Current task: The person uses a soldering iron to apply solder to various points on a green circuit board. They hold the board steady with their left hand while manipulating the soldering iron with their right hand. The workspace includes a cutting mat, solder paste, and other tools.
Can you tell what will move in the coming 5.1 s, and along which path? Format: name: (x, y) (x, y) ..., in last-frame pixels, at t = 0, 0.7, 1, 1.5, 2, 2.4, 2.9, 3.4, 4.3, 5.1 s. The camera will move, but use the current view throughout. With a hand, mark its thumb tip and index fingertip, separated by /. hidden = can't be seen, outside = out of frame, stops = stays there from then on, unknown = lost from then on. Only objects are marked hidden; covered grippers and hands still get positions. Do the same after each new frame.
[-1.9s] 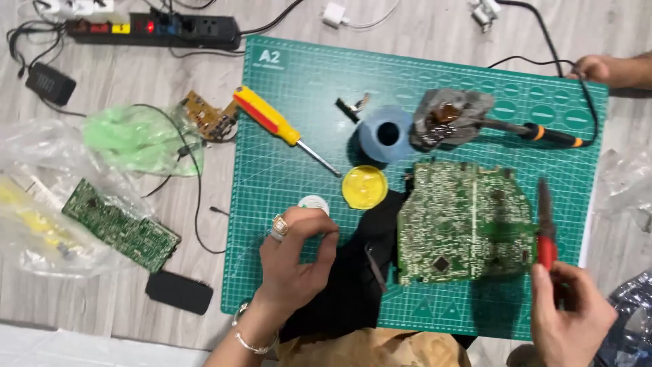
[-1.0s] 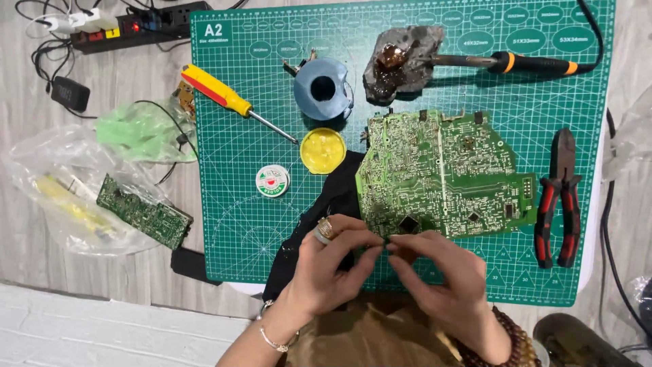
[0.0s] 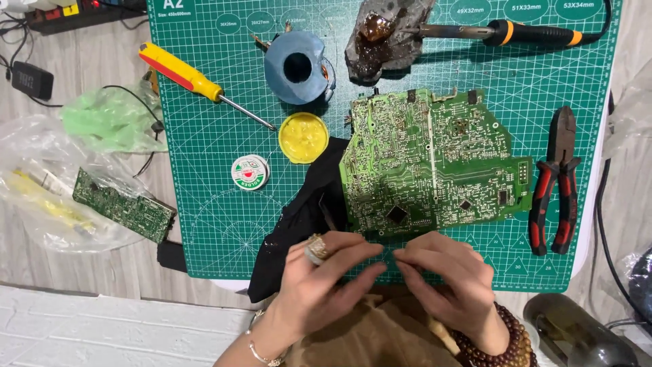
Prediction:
short thin piece of wire: (388, 252) (390, 258) (389, 259) (395, 245) (386, 240) (387, 239) (383, 244) (379, 252) (381, 251) (337, 230)
left hand: (385, 267)/(379, 248) (385, 263)/(379, 255) (386, 264)/(379, 257) (332, 239)/(360, 260) (336, 214)/(303, 212) (310, 216)/(312, 214) (330, 240)/(346, 229) (363, 267)/(365, 252) (366, 261)/(368, 250) (328, 239)/(330, 229)
right hand: (397, 261)/(400, 254) (395, 264)/(400, 253) (394, 263)/(399, 257) (403, 250)/(404, 247) (395, 245)/(394, 240) (400, 247)/(396, 237) (391, 253)/(390, 246) (394, 263)/(397, 251) (395, 257)/(395, 242) (534, 13)/(512, 36)

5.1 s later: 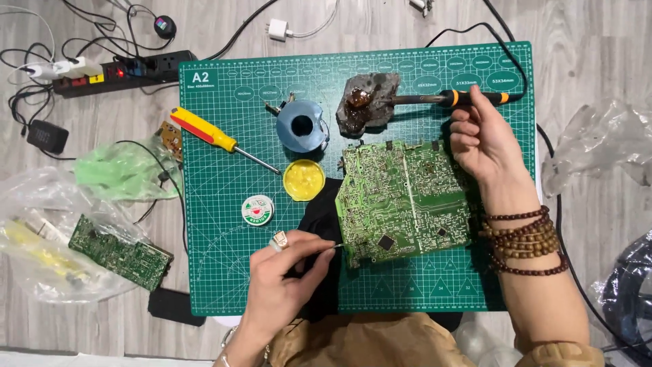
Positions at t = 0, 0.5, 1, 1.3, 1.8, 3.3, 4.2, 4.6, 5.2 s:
black and orange soldering iron: (449, 98) (508, 139) (498, 168) (490, 170) (487, 170) (482, 170) (502, 149) (458, 126) (423, 119)
short thin piece of wire: (339, 246) (357, 208) (396, 186) (399, 186) (400, 185) (398, 186) (395, 186) (397, 196) (392, 192)
left hand: (332, 255)/(334, 245) (352, 219)/(352, 211) (389, 190)/(388, 189) (390, 188)/(390, 186) (391, 184)/(386, 189) (387, 182)/(378, 192) (386, 183)/(378, 196) (390, 197)/(388, 196) (385, 194)/(379, 197)
right hand: (472, 85)/(459, 100) (531, 119)/(531, 137) (527, 153)/(514, 159) (520, 153)/(510, 158) (517, 152)/(504, 159) (511, 153)/(503, 159) (536, 140)/(526, 143) (482, 121)/(479, 116) (432, 119)/(431, 108)

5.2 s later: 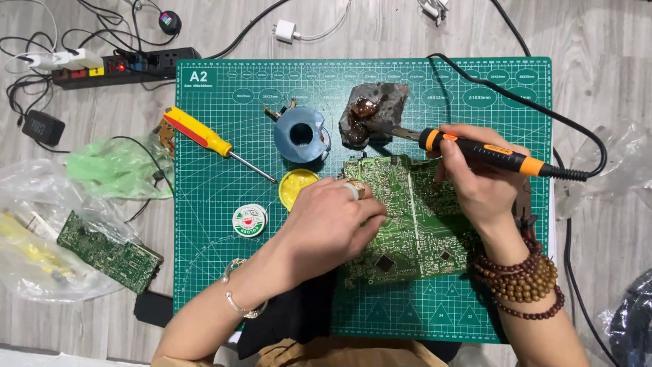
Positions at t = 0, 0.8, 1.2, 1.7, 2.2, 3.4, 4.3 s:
black and orange soldering iron: (429, 140) (462, 142) (517, 200) (497, 208) stops
left hand: (384, 218)/(377, 219) (379, 215)/(379, 212) (386, 216)/(379, 221) (394, 208)/(383, 214) (392, 208)/(384, 211) stops
right hand: (439, 140)/(438, 127) (494, 137)/(484, 134) (553, 177)/(539, 188) (532, 184)/(517, 193) (528, 186)/(515, 193) stops

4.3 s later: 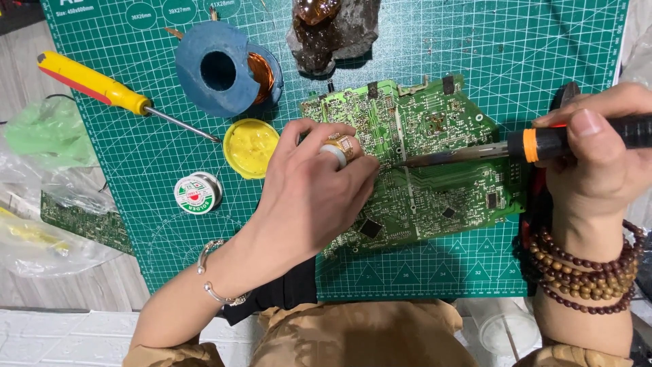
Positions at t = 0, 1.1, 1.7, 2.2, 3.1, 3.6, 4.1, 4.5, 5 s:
left hand: (376, 168)/(369, 171) (376, 169)/(364, 176) (375, 166)/(360, 176) (377, 166)/(359, 178) (372, 159)/(356, 183) (372, 161)/(356, 184) (372, 163)/(355, 185) (375, 165)/(355, 187) (376, 165)/(358, 182)

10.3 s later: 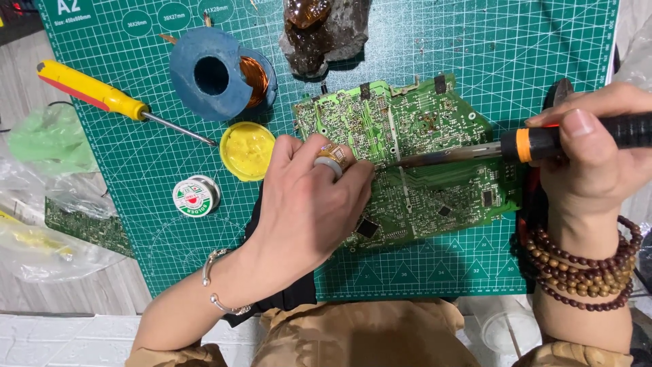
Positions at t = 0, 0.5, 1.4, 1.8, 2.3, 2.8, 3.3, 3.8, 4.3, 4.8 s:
short thin piece of wire: (381, 168) (379, 169) (367, 172) stops
left hand: (369, 165)/(350, 185) (362, 163)/(344, 175) (355, 189)/(353, 176) stops

